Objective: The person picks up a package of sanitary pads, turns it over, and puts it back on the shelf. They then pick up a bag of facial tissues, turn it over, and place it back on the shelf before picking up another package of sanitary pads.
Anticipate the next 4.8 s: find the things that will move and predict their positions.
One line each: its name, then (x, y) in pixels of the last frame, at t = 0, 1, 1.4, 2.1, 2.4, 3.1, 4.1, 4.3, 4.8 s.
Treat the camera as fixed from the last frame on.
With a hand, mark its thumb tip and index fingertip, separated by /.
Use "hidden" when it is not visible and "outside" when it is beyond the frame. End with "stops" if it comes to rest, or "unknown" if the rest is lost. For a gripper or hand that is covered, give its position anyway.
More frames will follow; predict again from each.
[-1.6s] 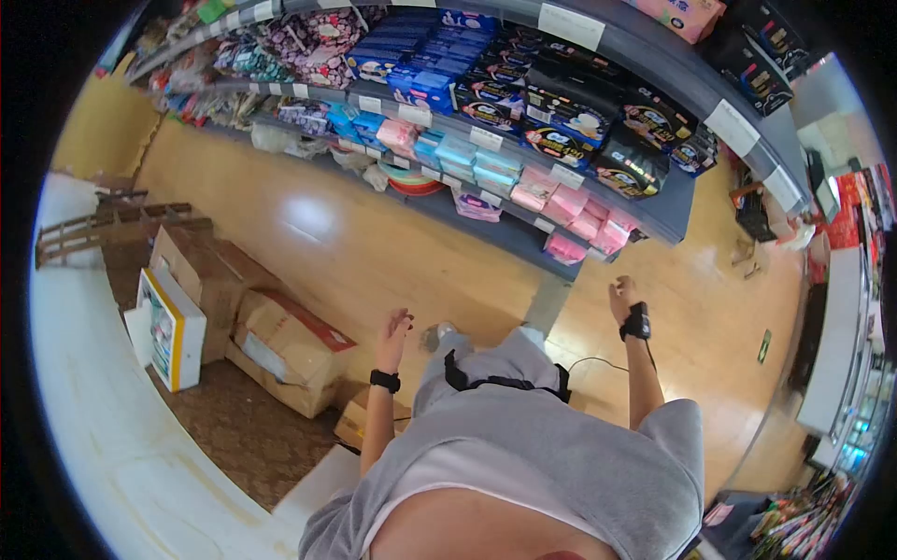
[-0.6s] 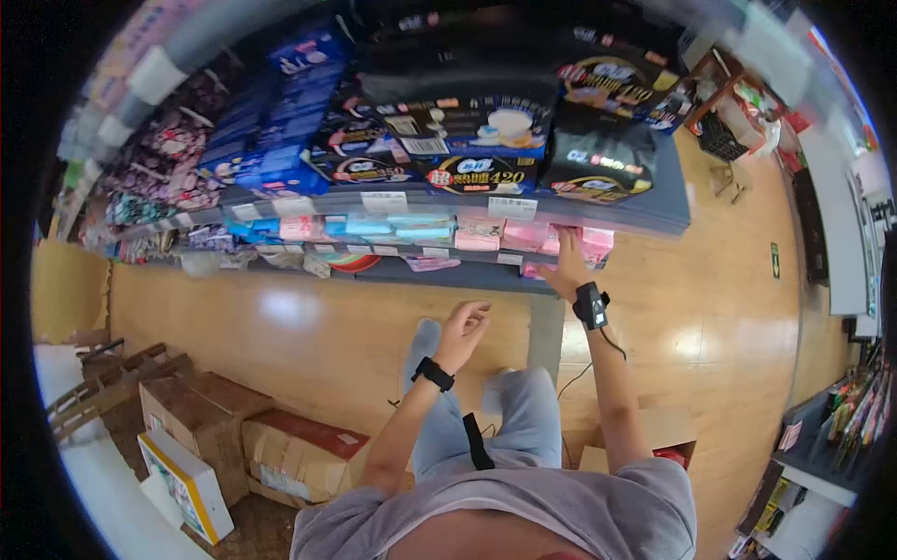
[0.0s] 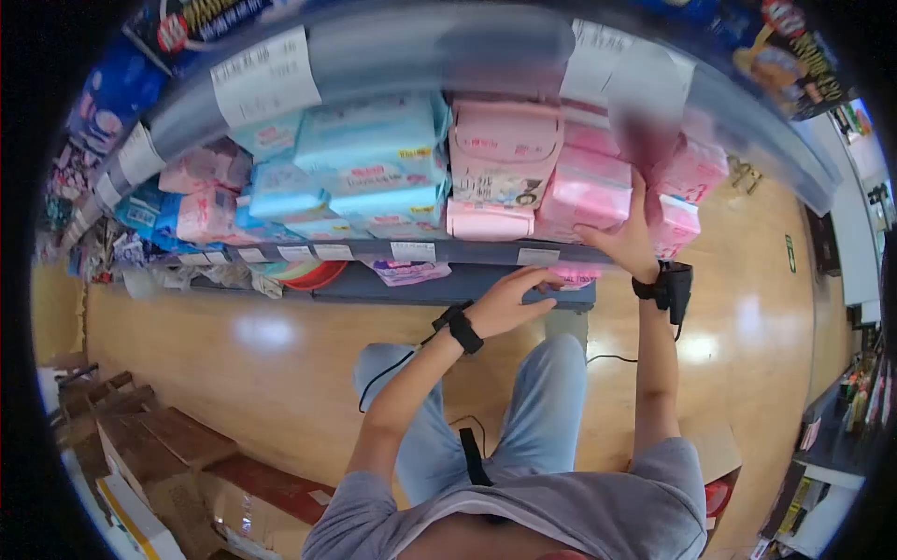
tall pink sanitary pad pack with girl illustration: (589, 192) (578, 296) (579, 301) (576, 306) (574, 305) (582, 298) (579, 302) stops
left hand: (551, 302)/(559, 281) (560, 349)/(540, 287) (560, 343)/(547, 293) (557, 337)/(545, 293) (555, 336)/(541, 292) (377, 420)/(350, 408) (383, 408)/(349, 398) (395, 412)/(355, 401) (553, 336)/(536, 282)
right hand: (576, 227)/(625, 162) (584, 330)/(608, 285) (594, 341)/(607, 296) (586, 342)/(606, 302) (586, 340)/(603, 302) (600, 330)/(612, 294) (599, 335)/(611, 295) (601, 337)/(611, 297) (594, 339)/(607, 299)

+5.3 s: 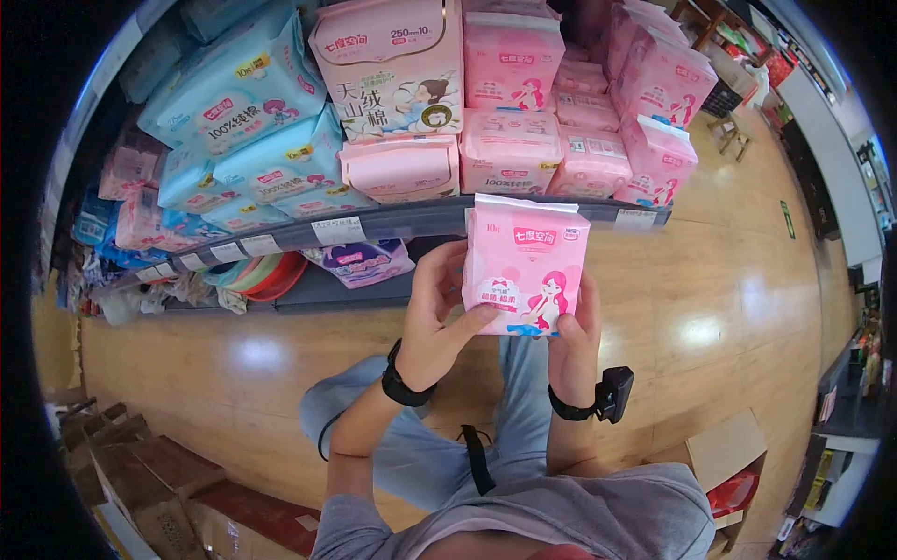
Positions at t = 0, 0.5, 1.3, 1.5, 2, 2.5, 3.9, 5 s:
tall pink sanitary pad pack with girl illustration: (526, 266) (520, 262) (512, 263) (528, 252) (486, 269) (493, 272) (531, 290) (533, 258)
left hand: (497, 310)/(459, 240) (505, 316)/(470, 240) (440, 297)/(500, 257) (467, 274)/(501, 252) (466, 299)/(420, 222) (465, 299)/(414, 225) (497, 334)/(467, 259) (487, 314)/(473, 249)
right hand: (562, 317)/(571, 261) (535, 335)/(573, 277) (542, 321)/(559, 256) (569, 294)/(579, 242) (534, 319)/(577, 251) (520, 316)/(559, 247) (540, 317)/(575, 231) (607, 289)/(571, 248)

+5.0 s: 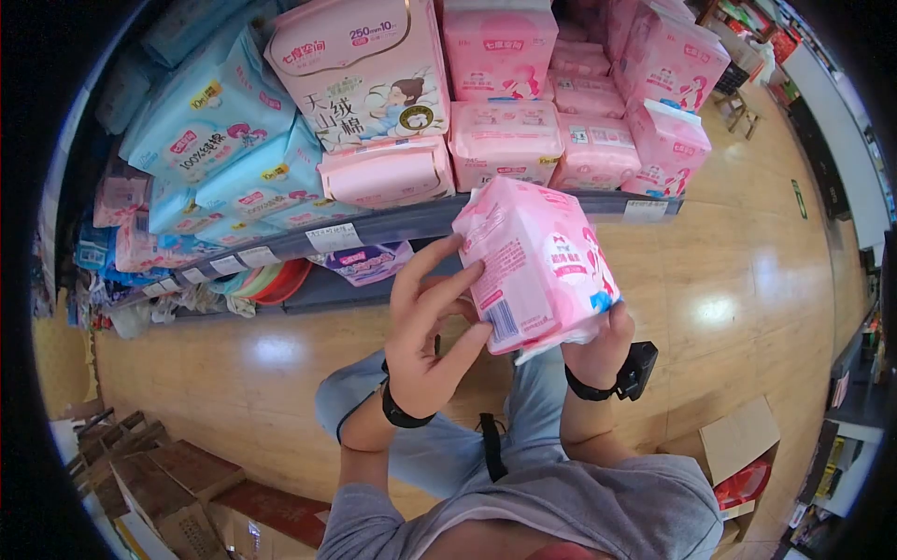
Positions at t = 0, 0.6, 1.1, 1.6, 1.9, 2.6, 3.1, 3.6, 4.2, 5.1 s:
tall pink sanitary pad pack with girl illustration: (535, 266) (533, 269) (509, 267) (498, 269) (489, 294) (492, 329) (524, 263) (515, 249) (513, 227) (506, 238)
left hand: (487, 330)/(469, 261) (476, 318)/(462, 251) (502, 329)/(447, 232) (502, 329)/(480, 245) (481, 346)/(481, 256) (485, 376)/(504, 295) (527, 352)/(482, 243) (514, 300)/(470, 202) (494, 269)/(451, 184) (501, 292)/(470, 212)
right hand: (616, 297)/(578, 248) (589, 295)/(583, 218) (547, 304)/(543, 246) (505, 330)/(536, 253) (510, 332)/(539, 252) (519, 350)/(506, 239) (543, 308)/(560, 234) (530, 263)/(536, 231) (520, 243)/(543, 216) (526, 305)/(604, 183)

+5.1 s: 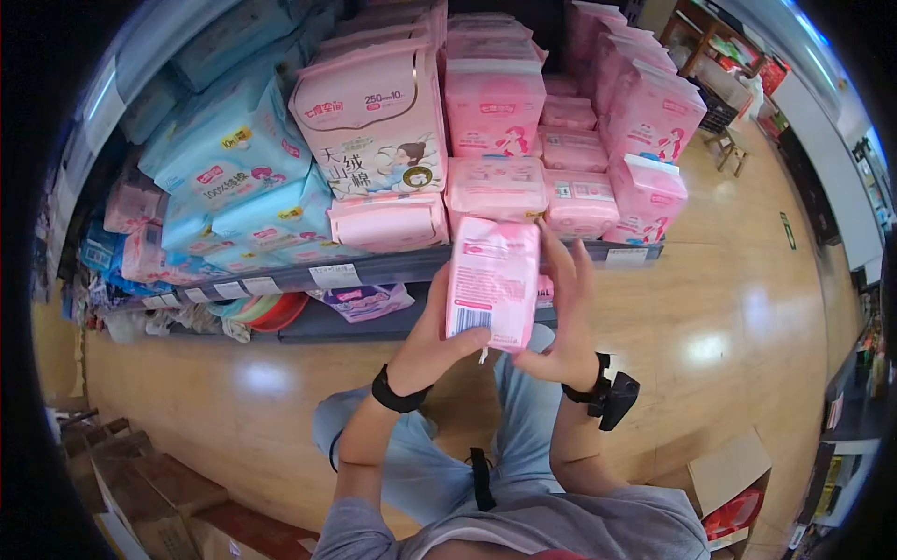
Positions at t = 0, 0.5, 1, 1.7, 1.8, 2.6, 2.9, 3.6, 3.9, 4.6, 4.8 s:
tall pink sanitary pad pack with girl illustration: (493, 284) (518, 287) (528, 287) (520, 283) (539, 294) (555, 247) (492, 147) (499, 161) stops
small pink pad pack with cartoon bear: (580, 203) (580, 203) (580, 203) (580, 203) (580, 203) (580, 203) (580, 203) (577, 208) (580, 210) (544, 321) (546, 337)
left hand: (487, 333)/(462, 260) (518, 343)/(450, 260) (508, 349)/(461, 260) (520, 353)/(468, 279) (531, 372)/(471, 265) (514, 361)/(445, 244) (503, 348)/(456, 251) (506, 331)/(487, 257) (502, 331)/(486, 259) (537, 374)/(505, 275) (538, 382)/(509, 278)
right hand: (509, 345)/(580, 236) (543, 350)/(565, 280) (553, 310)/(561, 260) (514, 324)/(555, 263) (589, 314)/(550, 286) (558, 285)/(606, 220) (513, 186)/(555, 125) (577, 237)/(582, 173) (590, 247)/(594, 182) (555, 325)/(574, 262) (569, 322)/(580, 264)

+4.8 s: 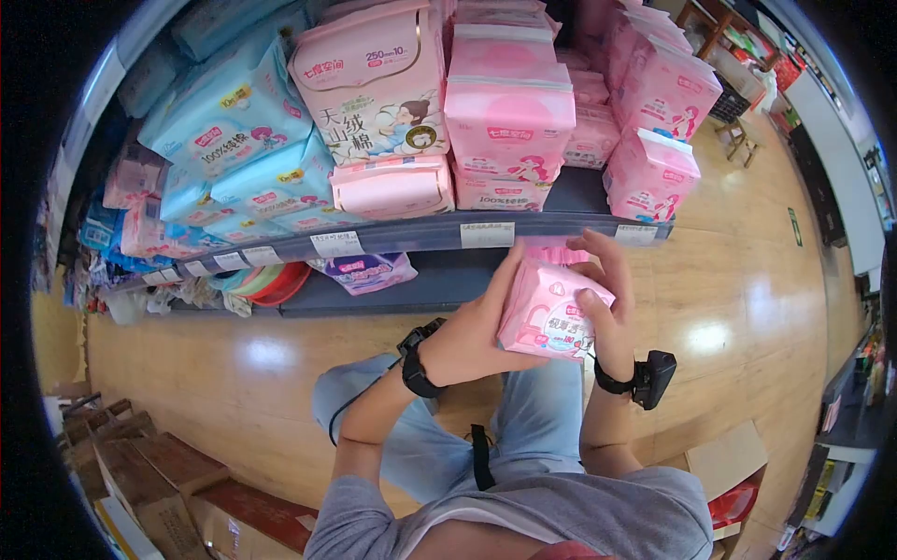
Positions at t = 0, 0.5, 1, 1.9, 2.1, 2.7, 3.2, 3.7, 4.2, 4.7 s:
small pink pad pack with cartoon bear: (554, 309) (553, 299) (559, 305) (535, 272) (525, 271) (523, 263) (518, 265) (515, 267) (521, 297) (485, 295)
left hand: (543, 356)/(516, 247) (542, 351)/(518, 262) (546, 354)/(526, 264) (520, 328)/(471, 218) (511, 319)/(459, 209) (509, 318)/(461, 210) (505, 329)/(458, 217) (502, 329)/(455, 217) (509, 356)/(476, 246) (496, 335)/(426, 246)
right hand: (577, 294)/(590, 236) (568, 349)/(597, 262) (586, 349)/(600, 265) (560, 333)/(606, 219) (547, 332)/(586, 237) (542, 323)/(574, 244) (540, 326)/(572, 249) (535, 329)/(569, 253) (536, 347)/(570, 276) (500, 363)/(538, 278)

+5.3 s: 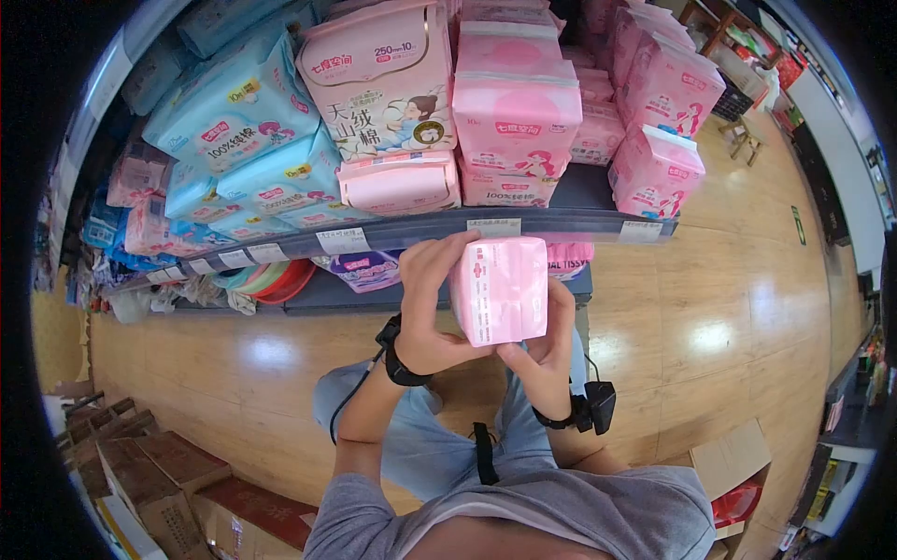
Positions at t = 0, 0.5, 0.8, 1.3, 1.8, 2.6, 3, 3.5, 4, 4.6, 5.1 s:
small pink pad pack with cartoon bear: (500, 290) (508, 282) (513, 291) (502, 285) (508, 282) (506, 296) (505, 267) (502, 277) (501, 260) (512, 277) (473, 265)
left hand: (503, 330)/(461, 238) (498, 342)/(479, 233) (503, 345)/(460, 229) (492, 334)/(454, 223) (488, 336)/(471, 234) (491, 325)/(462, 229) (491, 306)/(454, 262) (470, 292)/(452, 273) (436, 256)/(466, 239) (486, 322)/(479, 240) (479, 294)/(449, 233)
right hand: (496, 347)/(542, 274) (534, 333)/(546, 268) (575, 319)/(534, 274) (550, 335)/(553, 265) (565, 303)/(551, 263) (538, 295)/(555, 229) (506, 326)/(556, 254) (531, 307)/(556, 240) (503, 325)/(565, 234) (534, 314)/(554, 235) (513, 300)/(542, 231)

